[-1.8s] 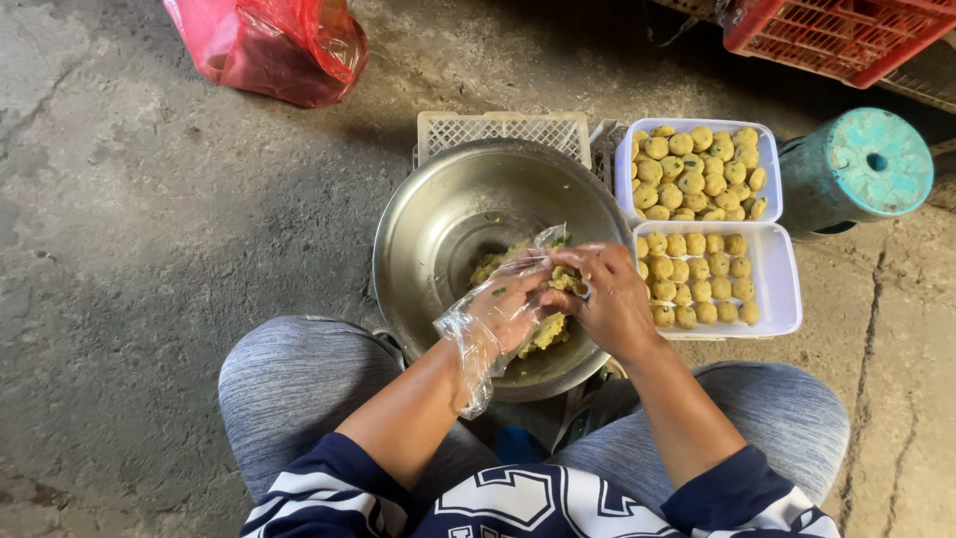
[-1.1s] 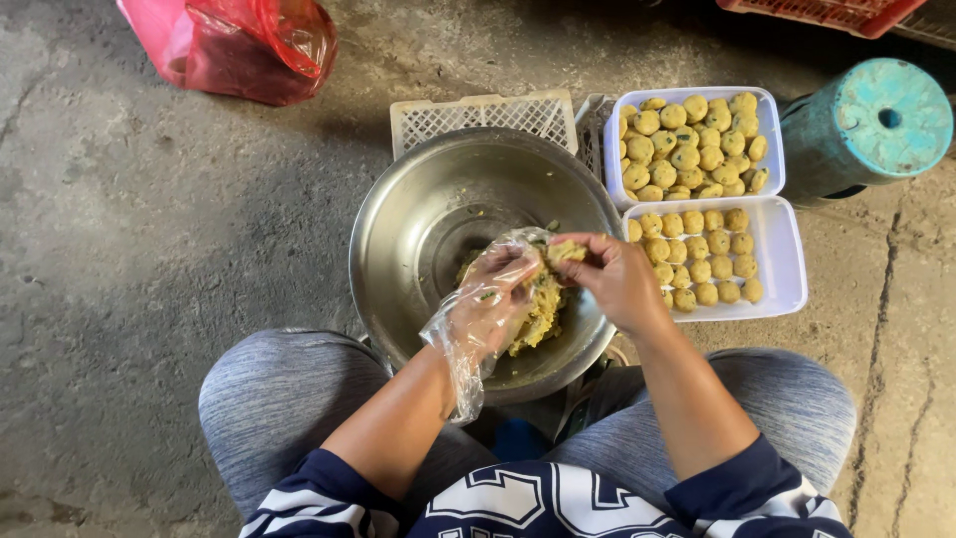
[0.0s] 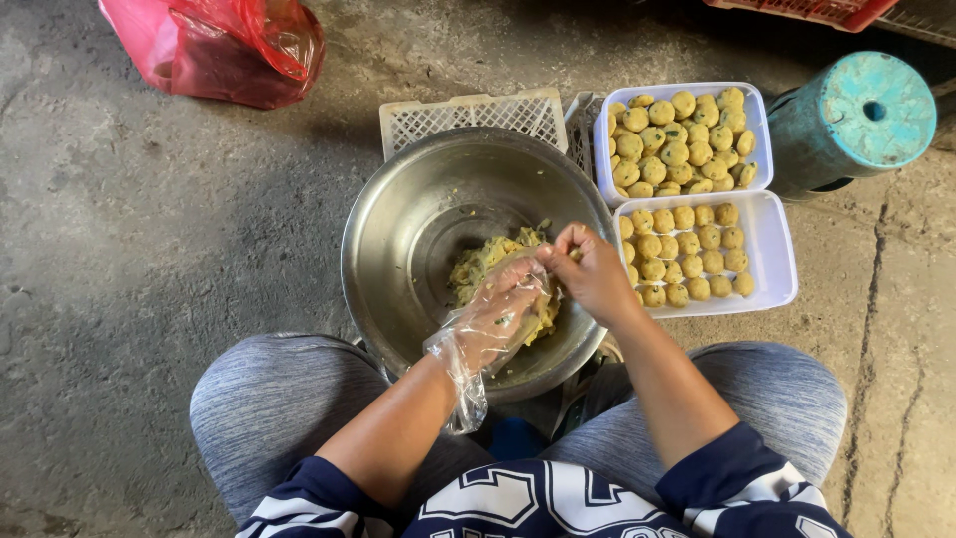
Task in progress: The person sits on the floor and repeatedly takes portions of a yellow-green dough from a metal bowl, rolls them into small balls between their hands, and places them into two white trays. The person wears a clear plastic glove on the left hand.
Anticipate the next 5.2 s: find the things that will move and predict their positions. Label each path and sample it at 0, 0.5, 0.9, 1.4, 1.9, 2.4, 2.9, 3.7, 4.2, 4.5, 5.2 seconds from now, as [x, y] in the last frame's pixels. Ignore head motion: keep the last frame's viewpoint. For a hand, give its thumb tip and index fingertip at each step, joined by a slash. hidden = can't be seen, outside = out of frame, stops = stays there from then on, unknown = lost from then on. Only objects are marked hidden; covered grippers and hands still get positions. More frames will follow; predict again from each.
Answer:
yellow dough ball: [574, 256] [591, 251] [609, 247] [611, 242] [612, 237] hidden hidden hidden hidden hidden hidden
left hand: [537, 287]/[545, 259] [533, 295]/[543, 269] [518, 271]/[525, 251] [518, 271]/[527, 256] [516, 277]/[518, 260] [457, 342]/[443, 291] [548, 267]/[592, 237] [459, 292]/[477, 230] [494, 246]/[530, 227] [551, 284]/[591, 255] [436, 384]/[402, 312]
right hand: [540, 247]/[559, 258] [623, 210]/[596, 235] [634, 190]/[595, 236] [656, 189]/[634, 238] [621, 197]/[600, 208] [490, 353]/[454, 280] [491, 323]/[477, 255] [509, 308]/[499, 242] [489, 335]/[480, 255] [501, 327]/[493, 246] [468, 390]/[441, 307]

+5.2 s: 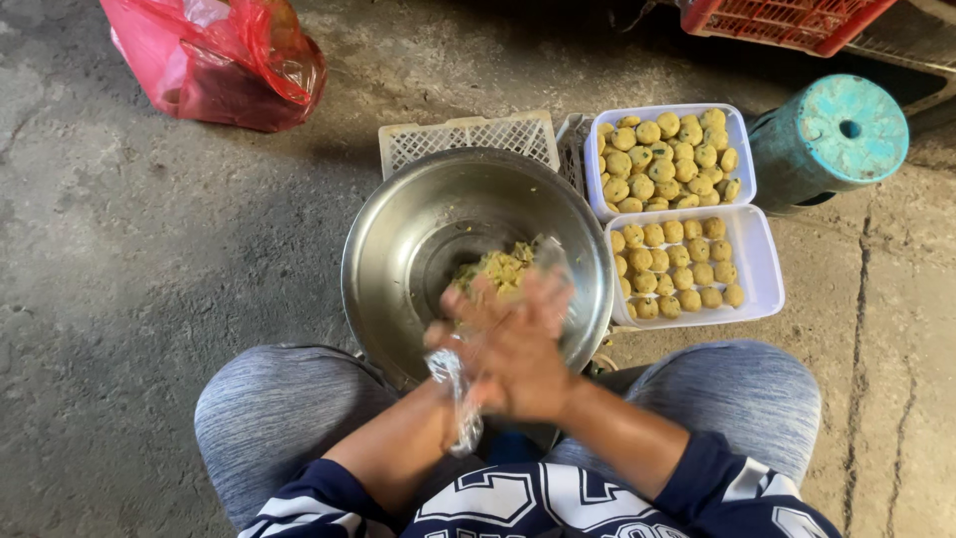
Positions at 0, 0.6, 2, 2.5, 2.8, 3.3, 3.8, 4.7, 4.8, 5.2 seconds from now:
yellow dough ball: hidden hidden hidden hidden [525, 309] [529, 288] [508, 286] [570, 291] [560, 292] [533, 297]
left hand: [431, 391]/[399, 324] [433, 387]/[433, 287] [447, 241]/[485, 222] [440, 240]/[477, 219] [496, 270]/[465, 240] [519, 298]/[520, 280] [507, 290]/[515, 290] [520, 306]/[524, 289] [518, 300]/[523, 290] [511, 297]/[506, 286]
right hand: [462, 398]/[436, 319] [478, 364]/[451, 293] [622, 310]/[629, 294] [519, 351]/[516, 310] [535, 317]/[530, 305] [540, 311]/[529, 267] [525, 311]/[510, 275] [560, 265]/[558, 272] [539, 281]/[542, 276] [526, 306]/[520, 281]

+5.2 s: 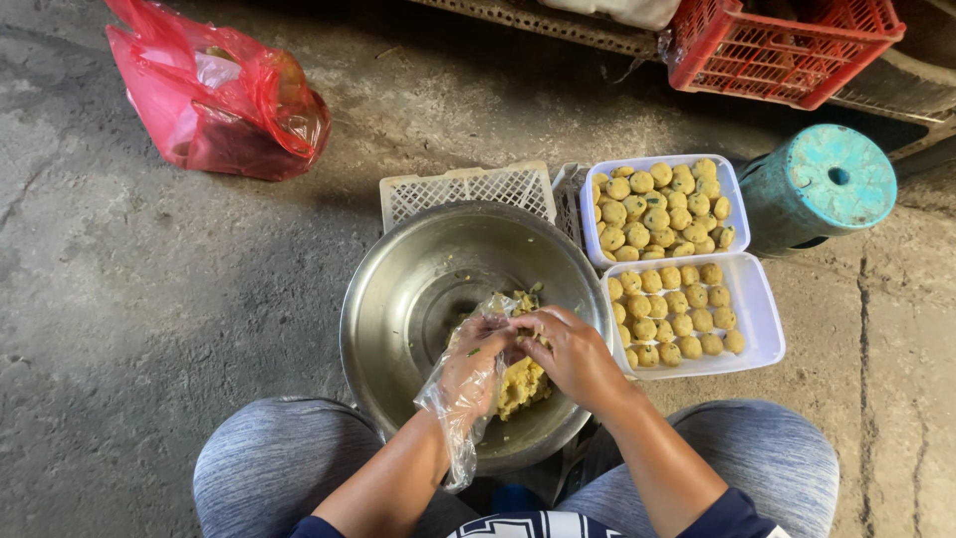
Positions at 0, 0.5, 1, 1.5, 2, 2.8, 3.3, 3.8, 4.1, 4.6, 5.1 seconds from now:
yellow dough ball: [529, 333] [558, 328] [547, 334] [536, 341] [584, 334] [564, 335] [534, 348] [565, 328] [573, 320] [588, 306] hidden
left hand: [508, 333]/[503, 322] [523, 348]/[527, 329] [519, 351]/[514, 303] [518, 343]/[512, 329] [529, 348]/[526, 341] [514, 338]/[514, 319] [515, 344]/[508, 335] [506, 332]/[505, 323] [491, 324]/[492, 298] [531, 340]/[527, 319] [504, 371]/[557, 318]
right hand: [521, 343]/[515, 319] [548, 315]/[546, 318] [599, 286]/[582, 335] [533, 356]/[522, 330] [569, 313]/[566, 307] [562, 315]/[550, 324] [528, 358]/[522, 329] [573, 309]/[562, 311] [612, 279]/[595, 333] [602, 275]/[585, 321] [502, 350]/[495, 289]

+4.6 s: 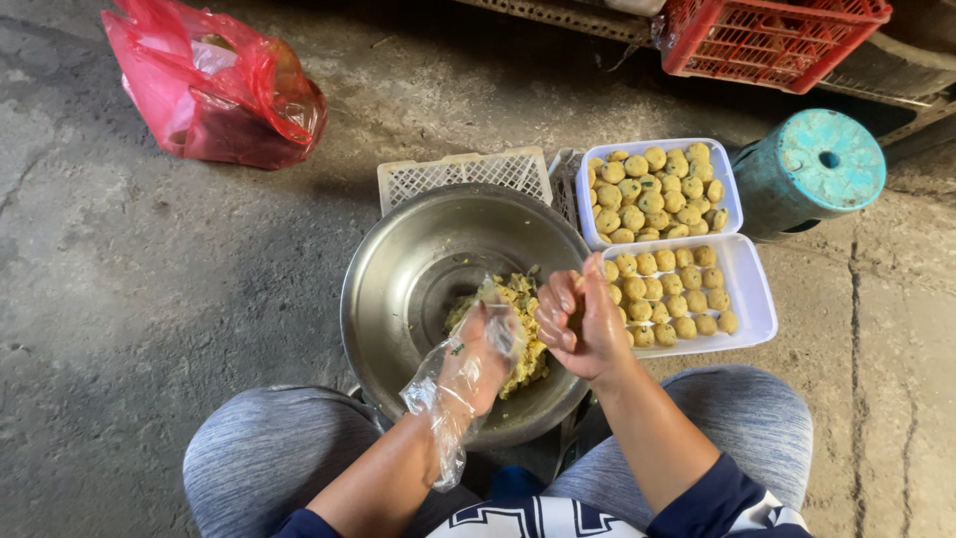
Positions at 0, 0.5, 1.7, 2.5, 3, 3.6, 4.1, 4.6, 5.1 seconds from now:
yellow dough ball: [577, 287] hidden hidden hidden [501, 336] [640, 273] hidden hidden hidden
left hand: [522, 323]/[518, 303] [493, 350]/[547, 300] [473, 328]/[507, 288] [453, 338]/[517, 279] [463, 285]/[514, 264] [444, 268]/[477, 243] [436, 260]/[468, 238] [441, 281]/[456, 259] [479, 312]/[487, 313]
right hand: [590, 257]/[574, 302] [491, 329]/[484, 270] [478, 376]/[466, 306] [447, 426]/[433, 348] [503, 343]/[504, 302] [626, 281]/[638, 270] [644, 307]/[648, 292] [520, 282]/[524, 257] [509, 270]/[527, 273]

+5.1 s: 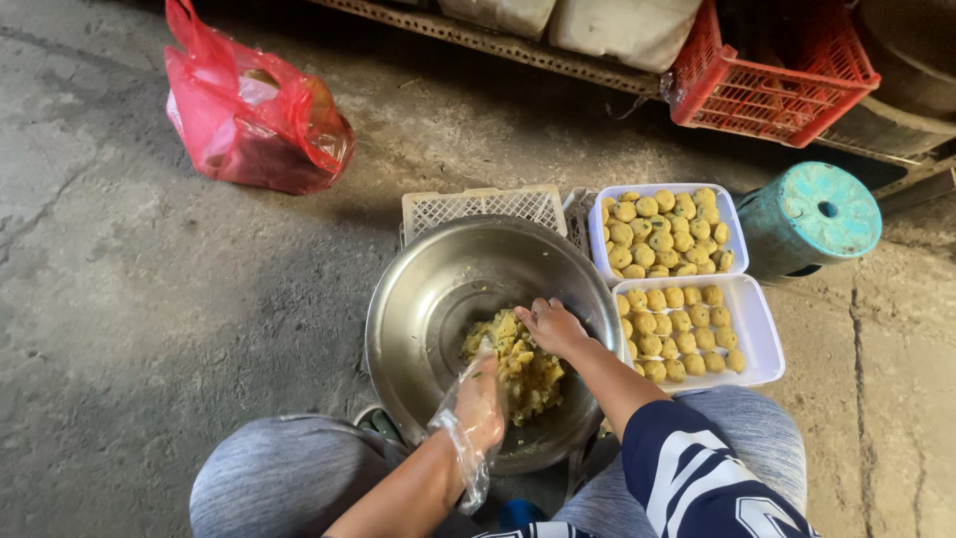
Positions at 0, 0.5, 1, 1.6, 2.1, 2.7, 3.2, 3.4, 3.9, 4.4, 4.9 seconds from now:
yellow dough ball: hidden hidden [538, 347] [535, 350] [536, 340] [573, 334] [554, 343] [546, 347] [529, 355] [542, 353] [549, 347]
left hand: [489, 349]/[497, 351] [513, 349]/[518, 362] [511, 335]/[530, 343] [517, 317]/[538, 321] [521, 326]/[537, 331] [518, 338]/[531, 332] [517, 355]/[516, 333] [516, 357]/[518, 342] [510, 352]/[507, 341] [515, 350]/[514, 350] [513, 356]/[515, 347]
right hand: [519, 310]/[536, 314] [528, 329]/[546, 324] [534, 323]/[536, 338] [543, 371]/[528, 336] [549, 356]/[535, 333] [569, 308]/[551, 315] [583, 290]/[570, 336] [553, 315]/[546, 339] [521, 365]/[513, 337] [527, 360]/[526, 346] [575, 307]/[566, 324]

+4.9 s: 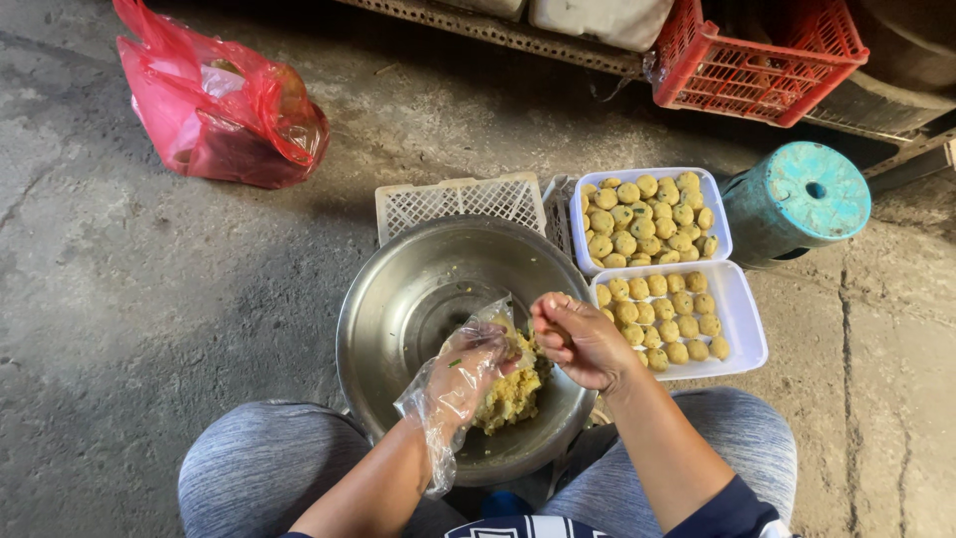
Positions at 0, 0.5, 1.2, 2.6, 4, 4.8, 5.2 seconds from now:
yellow dough ball: [529, 337] [535, 332] hidden hidden hidden [501, 363] [479, 366]
left hand: [495, 345]/[496, 335] [497, 343]/[508, 322] [494, 334]/[499, 319] [493, 360]/[511, 321] [469, 342]/[511, 292] [460, 297]/[523, 280] [436, 295]/[481, 269]
right hand: [554, 295]/[546, 313] [559, 285]/[521, 305] [508, 344]/[486, 309] [481, 371]/[467, 313] [445, 403]/[432, 338] [575, 335]/[516, 293] [472, 388]/[475, 357]

